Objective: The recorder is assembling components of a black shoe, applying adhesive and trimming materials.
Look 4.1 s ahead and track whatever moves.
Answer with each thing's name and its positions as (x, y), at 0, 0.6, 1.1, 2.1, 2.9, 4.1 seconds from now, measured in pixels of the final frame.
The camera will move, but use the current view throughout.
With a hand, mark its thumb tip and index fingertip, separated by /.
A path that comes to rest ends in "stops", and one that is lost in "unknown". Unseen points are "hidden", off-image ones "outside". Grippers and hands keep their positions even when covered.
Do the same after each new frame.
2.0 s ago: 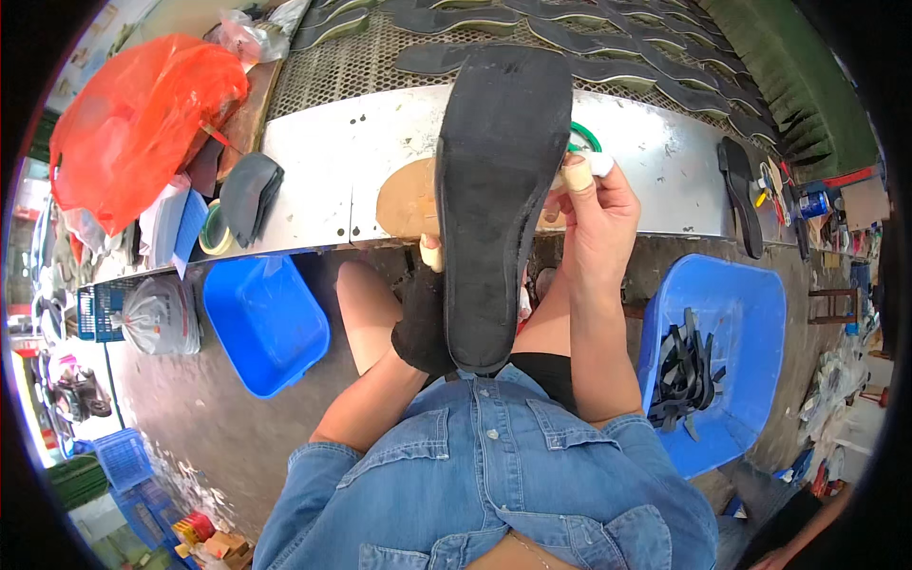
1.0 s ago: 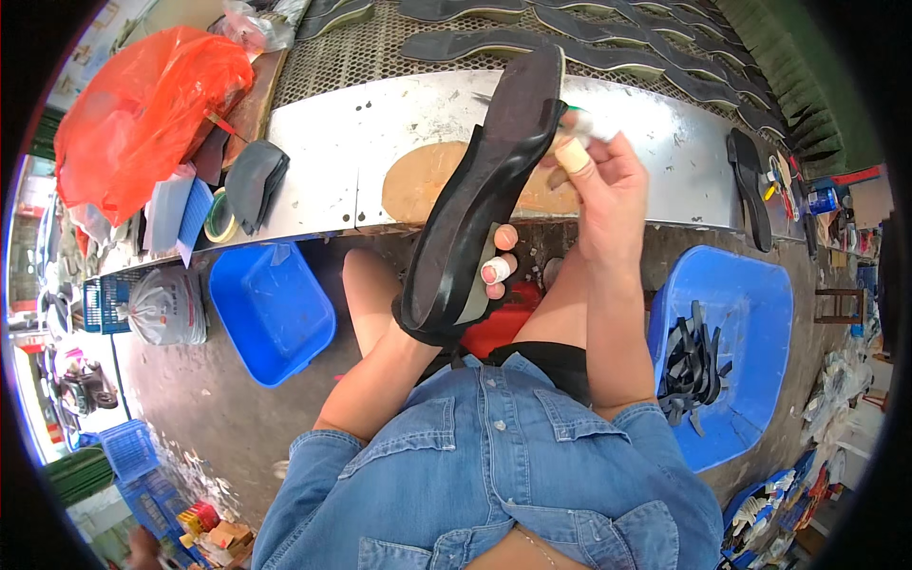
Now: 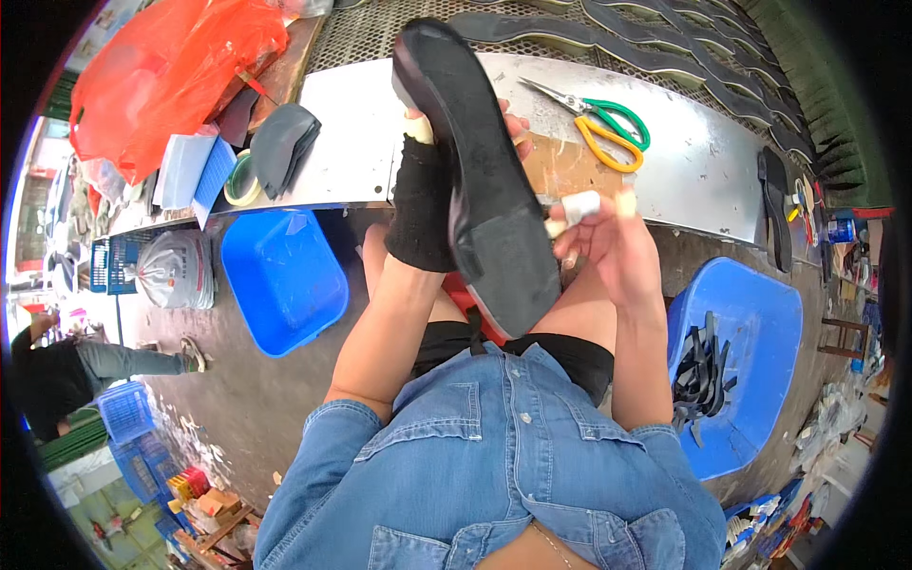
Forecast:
black wedge shoe sole: (482, 178) (507, 194) (513, 210) (520, 185) (518, 192) (532, 167)
left hand: (403, 115)/(500, 103) (458, 123)/(538, 123) (514, 172)/(517, 141) (486, 143)/(512, 140) (531, 159)/(559, 137) (527, 136)/(522, 120)
right hand: (608, 199)/(551, 217) (541, 202)/(539, 226) (539, 222)/(596, 125) (561, 200)/(559, 173) (521, 187)/(552, 138) (597, 164)/(600, 131)

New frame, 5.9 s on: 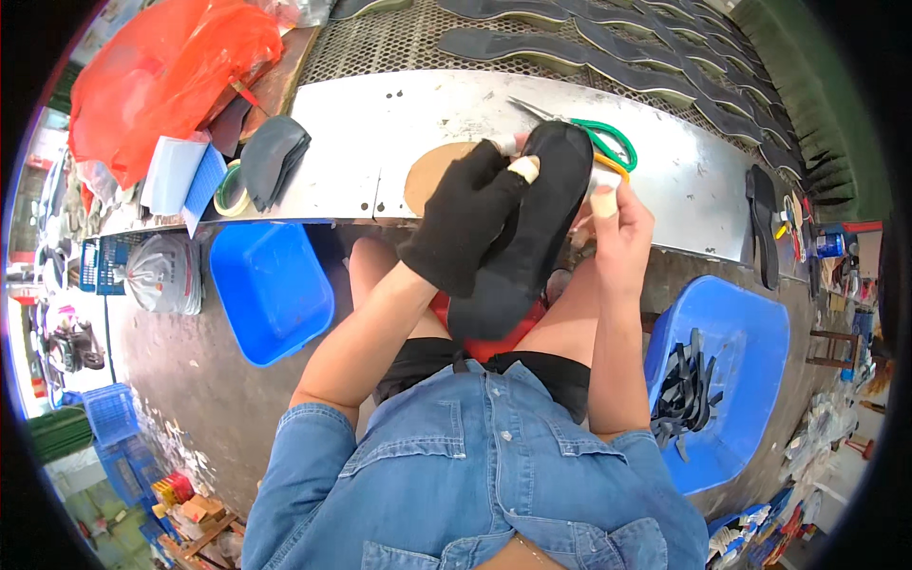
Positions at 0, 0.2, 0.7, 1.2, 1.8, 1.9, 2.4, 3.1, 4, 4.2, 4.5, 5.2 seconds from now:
black wedge shoe sole: (533, 228) (532, 205) (458, 275) (507, 243) (522, 209) (519, 209) (531, 219) (513, 256) (508, 265) (489, 250) (496, 260) (500, 219)
left hand: (531, 162)/(536, 157) (545, 193)/(529, 147) (526, 267)/(541, 215) (529, 258)/(552, 191) (540, 223)/(535, 147) (539, 220)/(531, 144) (527, 209)/(527, 151) (510, 234)/(546, 240) (509, 198)/(547, 202) (483, 174)/(539, 197) (493, 168)/(552, 197) (450, 143)/(538, 144)
right hand: (582, 193)/(574, 184) (560, 202)/(560, 184) (533, 231)/(543, 235) (558, 194)/(541, 195) (562, 167)/(552, 189) (558, 170)/(552, 180) (555, 199)/(548, 157) (566, 196)/(559, 152) (568, 156)/(569, 123) (527, 210)/(584, 123) (548, 171)/(585, 110) (476, 227)/(557, 122)

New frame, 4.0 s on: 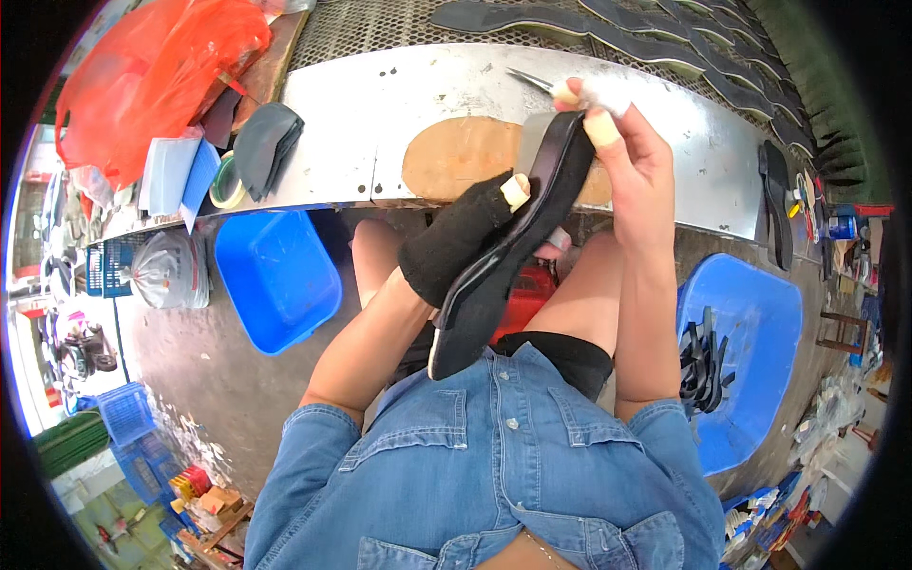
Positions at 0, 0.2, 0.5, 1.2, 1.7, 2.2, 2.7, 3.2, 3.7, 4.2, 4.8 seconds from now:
black wedge shoe sole: (513, 245) (492, 230) (500, 240) (503, 196) (488, 166) (507, 170) (529, 163) (515, 166) (502, 153) (532, 140) (489, 193)
left hand: (511, 172)/(553, 177) (482, 148)/(544, 171) (492, 141)/(558, 171) (444, 117)/(541, 113) (454, 110)/(496, 117) (492, 118)/(501, 117) (486, 119)/(504, 117) (482, 116)/(500, 130) (462, 97)/(490, 111) (490, 168)/(501, 191) (460, 139)/(506, 159)
right hand: (574, 126)/(574, 90) (531, 185)/(590, 90) (553, 142)/(591, 77) (477, 205)/(561, 89) (542, 174)/(552, 133) (543, 187)/(537, 185) (543, 156)/(537, 156) (562, 167)/(548, 185) (560, 191)/(551, 189) (578, 197)/(572, 184) (564, 194)/(610, 108)

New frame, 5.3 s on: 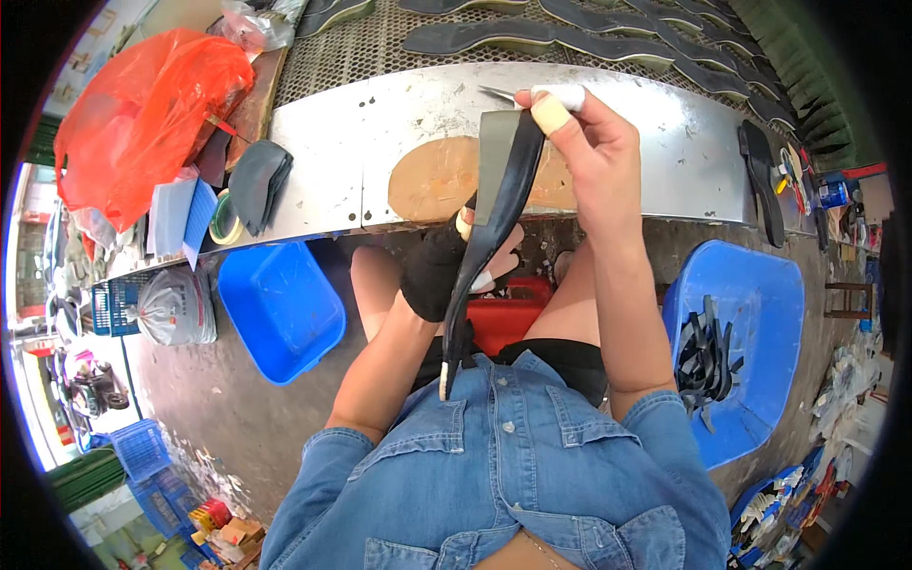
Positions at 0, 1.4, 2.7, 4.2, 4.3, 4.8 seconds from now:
black wedge shoe sole: (487, 235) (455, 199) (326, 275) (333, 323) (338, 300) (334, 278)
green and yellow scissors: (513, 98) (513, 98) (551, 111) (499, 327) (508, 313) (530, 304)
left hand: (452, 210)/(501, 209) (457, 221)/(466, 140) (416, 286)/(369, 212) (387, 320)/(386, 269) (391, 313)/(387, 266) (400, 337)/(401, 261)
right hand: (527, 119)/(521, 88) (602, 164)/(579, 155) (591, 130)/(588, 105) (518, 361)/(526, 325) (518, 353)/(528, 307) (542, 336)/(556, 291)

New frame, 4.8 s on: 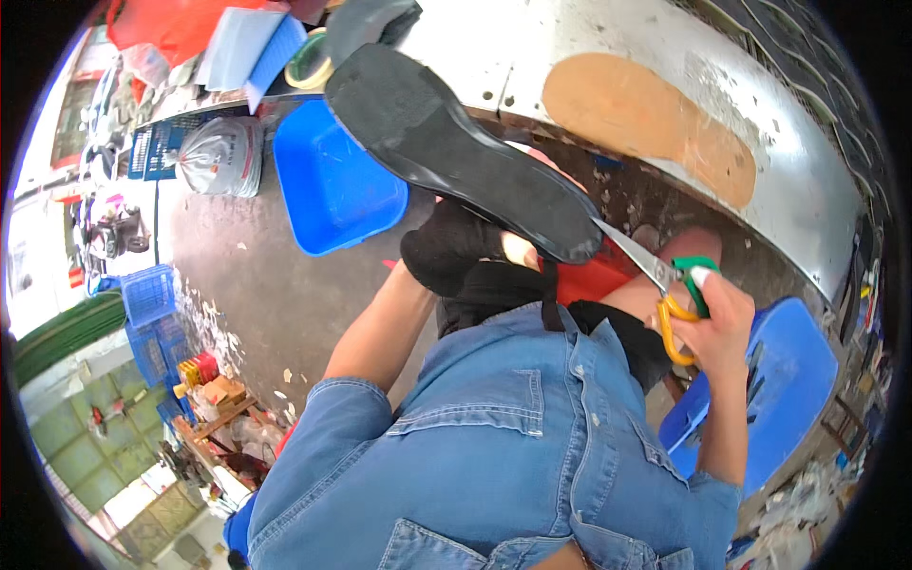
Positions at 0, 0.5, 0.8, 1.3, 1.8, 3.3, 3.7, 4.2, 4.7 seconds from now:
black wedge shoe sole: (459, 160) (612, 177) (662, 192) (685, 181) (678, 139) (712, 102) (712, 105) (699, 78) (721, 100)
green and yellow scissors: (665, 281) (768, 151) (774, 147) stops
dark gray leather piece: (373, 20) (373, 20) (373, 20) (373, 20) (373, 20) (373, 20) (381, 6) outside (649, 104)
left hand: (533, 266)/(547, 171) (572, 343)/(669, 273) (614, 342)/(697, 287) (667, 165)/(674, 183) (658, 117)/(665, 115) (402, 30)/(374, 19) (370, 31)/(360, 28) outside (592, 78)/(596, 67)
right hand: (654, 318)/(689, 278) (775, 181)/(792, 180) (713, 156)/(699, 136) (740, 174)/(738, 152) (701, 182)/(722, 137) (711, 169)/(747, 140) (743, 164)/(761, 138) (680, 116)/(691, 92) (660, 113)/(651, 92)

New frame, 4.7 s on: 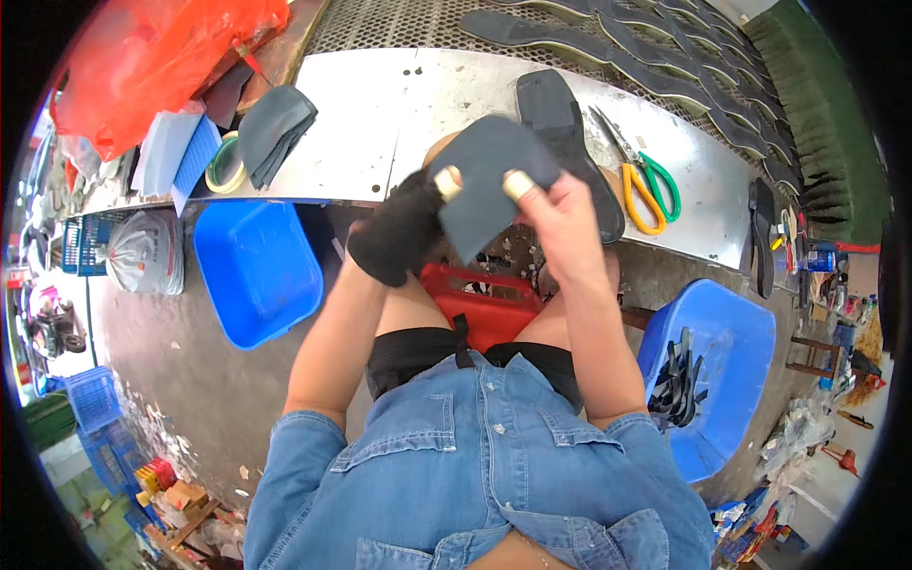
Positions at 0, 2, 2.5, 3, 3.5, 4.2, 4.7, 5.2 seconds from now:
black wedge shoe sole: (570, 150) (526, 229) (532, 220) (582, 195) (564, 133) (576, 146) (585, 148) (585, 148)
dark gray leather piece: (492, 182) (451, 176) (458, 190) (452, 142) (409, 148) (465, 166) (394, 164) (279, 130)
left hand: (453, 164)/(461, 148) (385, 100)/(482, 111) (441, 120)/(476, 117) (401, 113)/(429, 103) (355, 125)/(387, 118) (428, 130)/(463, 127) (351, 163)/(349, 153) (128, 205)/(124, 207)
right hand: (514, 179)/(508, 160) (559, 229)/(545, 210) (570, 221)/(556, 204) (608, 188)/(600, 174) (556, 186)/(578, 143) (594, 208)/(626, 167) (409, 170)/(405, 138) (331, 92)/(336, 63)

